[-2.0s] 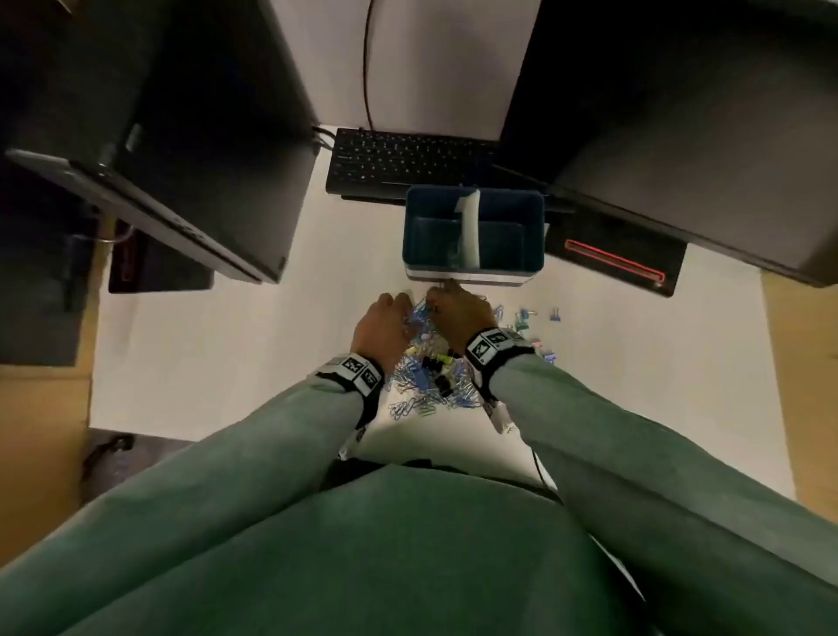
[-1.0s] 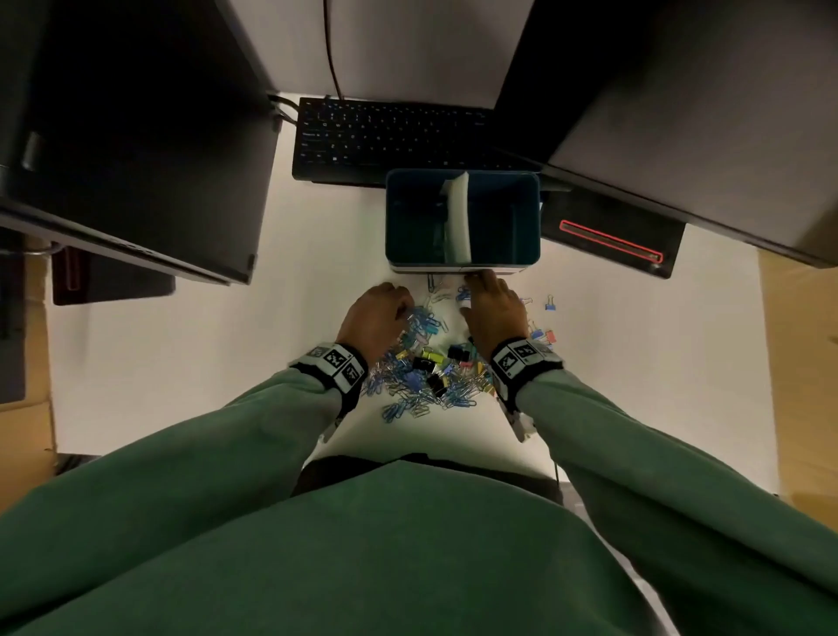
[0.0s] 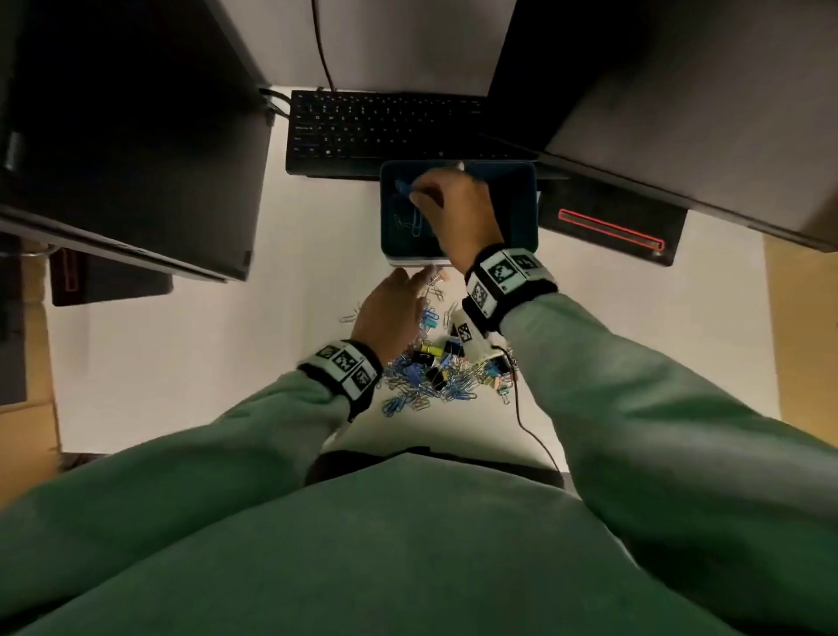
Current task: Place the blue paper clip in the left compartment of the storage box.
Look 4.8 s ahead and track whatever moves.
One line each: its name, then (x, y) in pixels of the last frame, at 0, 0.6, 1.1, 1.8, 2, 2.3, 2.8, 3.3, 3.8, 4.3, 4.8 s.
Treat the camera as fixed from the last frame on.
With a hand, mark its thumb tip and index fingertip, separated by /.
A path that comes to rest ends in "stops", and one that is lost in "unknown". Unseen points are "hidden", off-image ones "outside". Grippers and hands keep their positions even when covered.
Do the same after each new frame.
small orange binder clip: hidden hidden hidden hidden hidden hidden hidden hidden (344, 307) (335, 304) (313, 290)
left hand: (418, 297)/(429, 267) (400, 327)/(399, 304) (385, 310)/(390, 310) (424, 203)/(421, 196) (403, 206)/(420, 198) (347, 283)/(343, 276) (372, 313)/(369, 303) (379, 323)/(378, 316) (307, 322)/(304, 314) (339, 307)/(330, 311) (365, 316)/(353, 296)
right hand: (413, 195)/(413, 189) (464, 309)/(452, 290) (426, 315)/(426, 293) (458, 263)/(453, 255) (432, 207)/(422, 200) (423, 270)/(427, 247) (425, 263)/(423, 261) (406, 320)/(404, 309) (423, 285)/(419, 278) (403, 309)/(408, 286) (412, 331)/(405, 327)

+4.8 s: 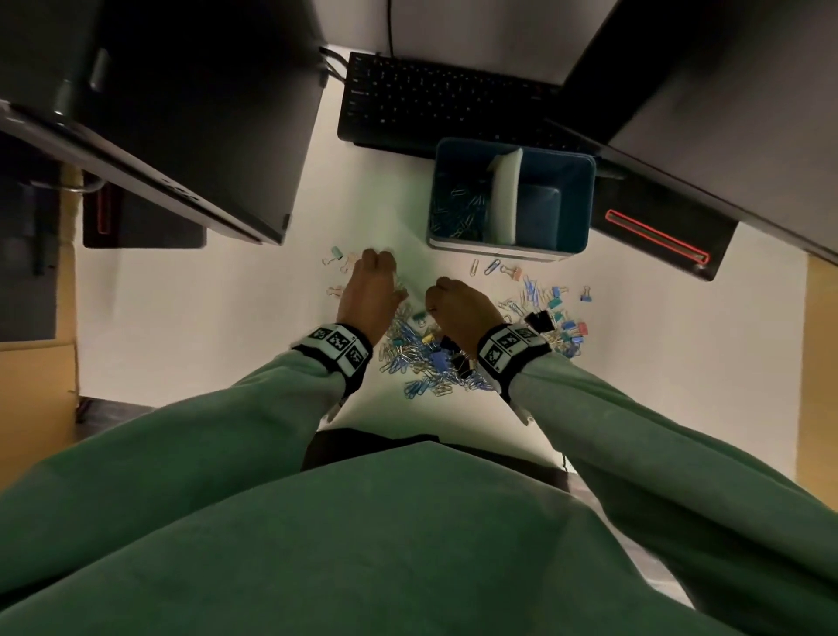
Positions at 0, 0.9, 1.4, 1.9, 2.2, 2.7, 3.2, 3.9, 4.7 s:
small blue binder clip: hidden hidden hidden hidden hidden (392, 322) (388, 322) (360, 281) (362, 277)
left hand: (398, 296)/(388, 274) (465, 218)/(463, 197) (426, 326)/(425, 320) (405, 300)/(398, 278) (411, 307)/(418, 301) (443, 254)/(447, 246) (387, 331)/(391, 315) (365, 287)/(354, 277) (368, 328)/(364, 327)
right hand: (443, 317)/(437, 311) (456, 324)/(465, 317) (476, 303)/(475, 275) (446, 321)/(441, 298) (451, 320)/(455, 305) (458, 324)/(463, 300) (422, 325)/(421, 296) (484, 205)/(477, 191) (439, 315)/(441, 310)

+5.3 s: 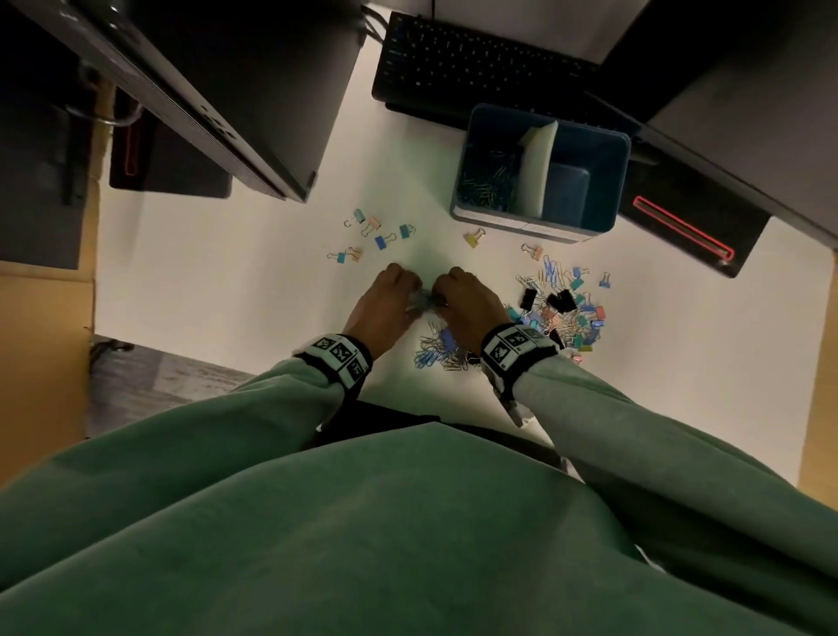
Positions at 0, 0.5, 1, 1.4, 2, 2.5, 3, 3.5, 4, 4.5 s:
black binder clip: hidden hidden hidden hidden hidden (467, 317) (467, 317) (467, 317) (471, 314) (522, 276)
left hand: (416, 316)/(415, 292) (437, 306)/(432, 281) (431, 303)/(433, 296) (478, 214)/(477, 202) (438, 236)/(436, 209) (418, 315)/(425, 280) (424, 300)/(419, 295) (424, 300)/(421, 297) (479, 222)/(478, 218) (450, 341)/(442, 326)
right hand: (440, 309)/(440, 300) (471, 276)/(470, 272) (501, 189)/(501, 175) (448, 322)/(463, 273) (479, 260)/(474, 254) (462, 230)/(468, 208) (457, 294)/(452, 291) (502, 163)/(504, 146) (481, 312)/(482, 316) (477, 326)/(484, 302)

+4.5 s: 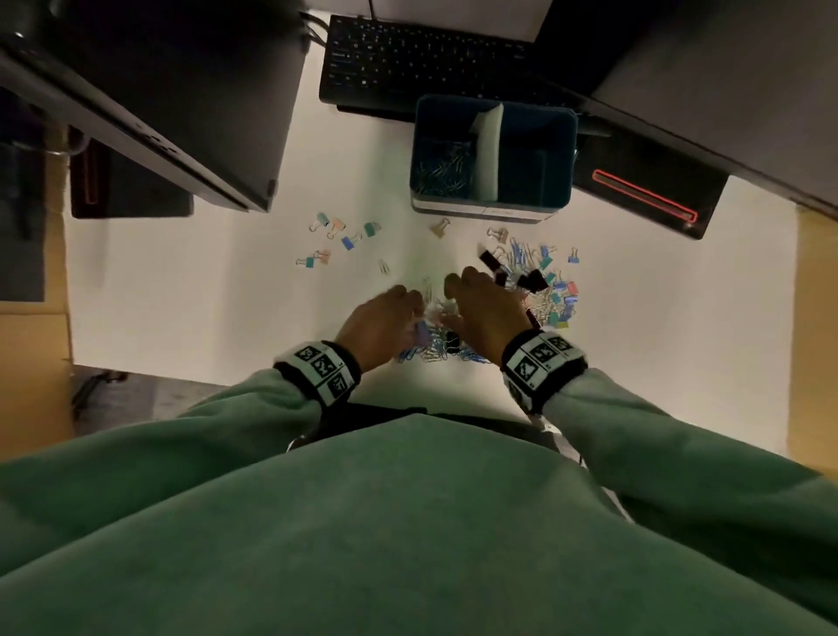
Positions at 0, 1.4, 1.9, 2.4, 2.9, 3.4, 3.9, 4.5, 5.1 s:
large blue binder clip: (422, 333) (344, 267) stops
left hand: (424, 331)/(416, 317) (416, 336)/(414, 282) (407, 335)/(410, 303) (400, 323)/(409, 313) (446, 183)/(448, 141) (453, 311)/(448, 297) (412, 348)/(394, 292) (410, 318)/(417, 313) (444, 153)/(445, 137)
right hand: (450, 313)/(454, 289) (460, 288)/(455, 286) (438, 341)/(441, 311) (470, 274)/(466, 271) (456, 275)/(462, 266) (518, 333)/(508, 312) (443, 321)/(446, 284) (460, 297)/(457, 296) (469, 182)/(466, 176)

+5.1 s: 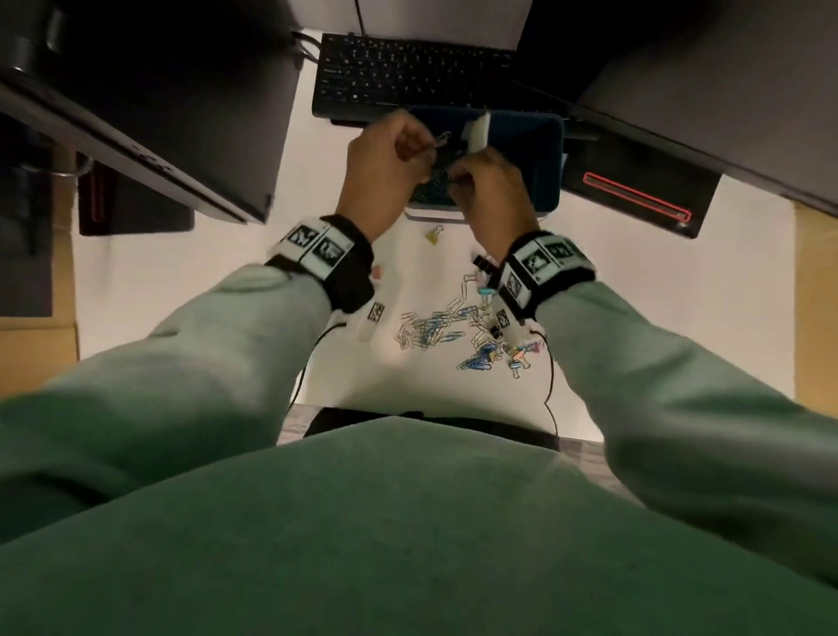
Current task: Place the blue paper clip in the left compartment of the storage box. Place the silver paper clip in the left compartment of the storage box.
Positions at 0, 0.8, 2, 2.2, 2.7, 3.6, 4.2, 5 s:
left hand: (429, 163)/(429, 147) (422, 329)/(422, 317) (425, 345)/(433, 296) (424, 349)/(436, 314) (428, 322)/(428, 321) (461, 313)/(470, 300) (428, 357)/(424, 313) (435, 336)/(438, 333)
right hand: (457, 190)/(454, 184) (462, 320)/(458, 315) (476, 328)/(455, 313) (476, 324)/(459, 317) (465, 193)/(461, 191) (536, 327)/(532, 315) (507, 370)/(504, 342) (467, 249)/(463, 246)

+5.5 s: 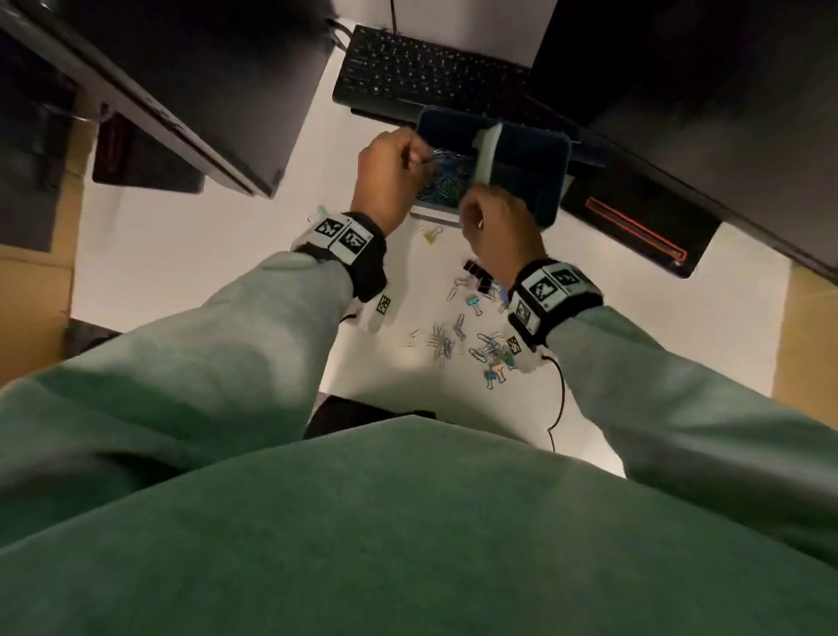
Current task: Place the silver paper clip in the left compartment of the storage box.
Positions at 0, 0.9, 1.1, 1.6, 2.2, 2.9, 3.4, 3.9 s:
left hand: (418, 170)/(427, 162) (417, 334)/(419, 337) (417, 265)/(426, 269) (396, 249)/(410, 227) (441, 364)/(430, 326) (426, 315)/(428, 312) (424, 168)/(427, 167) (430, 304)/(441, 267)
right hand: (464, 219)/(462, 215) (459, 324)/(454, 322) (471, 280)/(467, 274) (462, 253)/(455, 247) (458, 358)/(455, 318) (457, 318)/(456, 313) (451, 166)/(453, 165) (481, 302)/(481, 289)

